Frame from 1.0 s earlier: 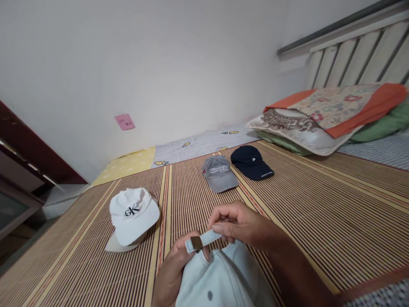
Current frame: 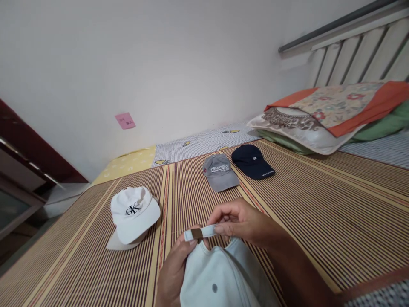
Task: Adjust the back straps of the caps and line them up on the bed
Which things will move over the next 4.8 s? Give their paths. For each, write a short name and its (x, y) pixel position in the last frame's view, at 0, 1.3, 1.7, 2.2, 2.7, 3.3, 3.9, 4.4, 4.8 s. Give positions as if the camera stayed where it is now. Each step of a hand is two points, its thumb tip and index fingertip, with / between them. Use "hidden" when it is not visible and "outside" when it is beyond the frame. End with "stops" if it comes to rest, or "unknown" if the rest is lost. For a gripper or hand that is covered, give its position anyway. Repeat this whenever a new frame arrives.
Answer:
light blue baseball cap: (222, 273) (222, 270) (227, 266) (226, 267) (225, 267) (226, 269) (234, 270) (232, 269) (234, 275)
left hand: (196, 236)/(198, 229) (191, 234)/(192, 233) (183, 226)/(192, 226) (187, 229)/(190, 225) (187, 230)/(189, 223) unknown
right hand: (212, 232)/(209, 231) (232, 218)/(232, 222) (224, 206)/(221, 209) (222, 204)/(216, 208) (224, 211)/(230, 225) (223, 211)/(213, 208) (216, 216)/(214, 217) (217, 226)/(214, 219) (215, 228)/(214, 224)

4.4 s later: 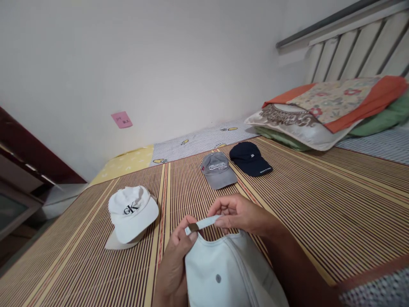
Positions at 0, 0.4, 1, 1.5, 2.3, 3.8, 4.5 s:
left hand: (200, 228)/(195, 229) (196, 233)/(197, 229) (200, 238)/(199, 229) (183, 221)/(200, 229) (189, 228)/(195, 228) (193, 226)/(201, 229) (191, 224)/(196, 225)
right hand: (212, 225)/(210, 218) (211, 227)/(209, 222) (209, 230)/(206, 225) (211, 232)/(208, 225) (223, 216)/(213, 214) (227, 213)/(216, 210) (222, 208)/(214, 208)

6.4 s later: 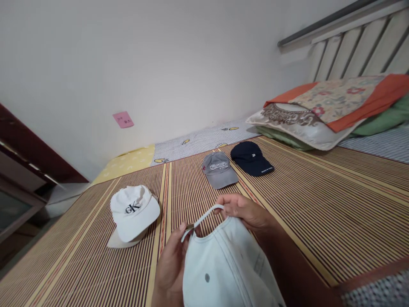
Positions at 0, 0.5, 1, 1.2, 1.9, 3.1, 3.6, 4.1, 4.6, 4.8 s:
light blue baseball cap: (226, 263) (225, 262) (226, 263) (225, 264) (228, 263) (236, 276) stops
right hand: (222, 207)/(217, 212) (222, 207)/(217, 211) (223, 207)/(217, 212) (222, 210)/(217, 213) (224, 209)/(220, 211) (216, 246)/(211, 238) (220, 242)/(213, 233) (217, 244)/(212, 235) (218, 248)/(212, 236) (214, 248)/(205, 237)

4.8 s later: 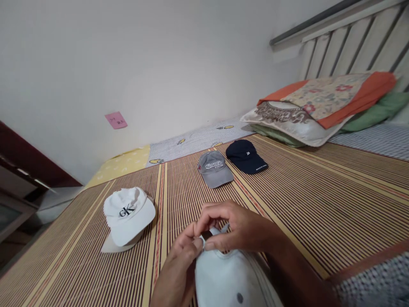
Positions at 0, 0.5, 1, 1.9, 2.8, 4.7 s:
left hand: (204, 236)/(208, 225) (207, 240)/(208, 231) (206, 242)/(206, 231) (205, 234)/(199, 245) (189, 234)/(186, 241) (209, 238)/(202, 246)
right hand: (207, 250)/(197, 239) (209, 248)/(200, 241) (210, 248)/(200, 239) (207, 250)/(202, 236) (221, 205)/(215, 215) (212, 230)/(218, 236)

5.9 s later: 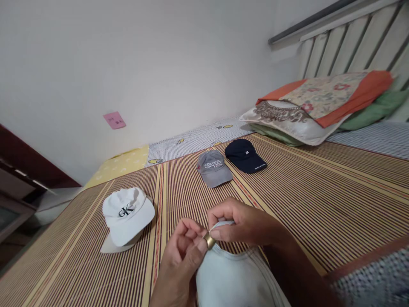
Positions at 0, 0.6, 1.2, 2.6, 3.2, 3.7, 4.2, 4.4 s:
light blue baseball cap: (234, 276) (237, 277) (236, 277) (220, 263) (212, 262) (213, 257) stops
left hand: (206, 237)/(199, 233) (203, 233)/(209, 235) (207, 236)/(205, 231) (187, 223)/(195, 215) (178, 224)/(181, 216) (179, 225)/(180, 219) (177, 226)/(186, 208) (173, 226)/(180, 210)
right hand: (210, 239)/(221, 239) (212, 234)/(221, 236) (210, 230)/(221, 234) (209, 202)/(206, 207) (208, 200)/(202, 205) (217, 199)/(216, 200) (213, 193)/(210, 191) (213, 194)/(209, 192)

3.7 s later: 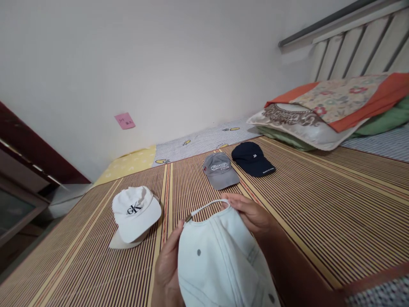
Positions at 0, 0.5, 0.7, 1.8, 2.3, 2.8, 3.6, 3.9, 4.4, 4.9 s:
light blue baseball cap: (222, 258) (223, 254) (222, 255) (229, 257) (230, 267) (232, 275) (236, 280) (234, 276) (233, 270) (230, 276)
left hand: (188, 224)/(189, 218) (186, 225)/(195, 208) (182, 224)/(189, 209) (184, 229)/(187, 215) (210, 236)/(208, 237) (209, 228)/(213, 224) (214, 225)/(223, 234) (214, 227)/(223, 231) (210, 227)/(210, 229) (199, 236)/(202, 248)
right hand: (227, 200)/(225, 202) (222, 194)/(218, 192) (222, 195)/(217, 193) (225, 200)/(222, 202) (225, 213)/(211, 208) (215, 240)/(204, 232) (217, 228)/(213, 231) (220, 224)/(207, 227) (222, 214)/(208, 213) (213, 234)/(210, 236)

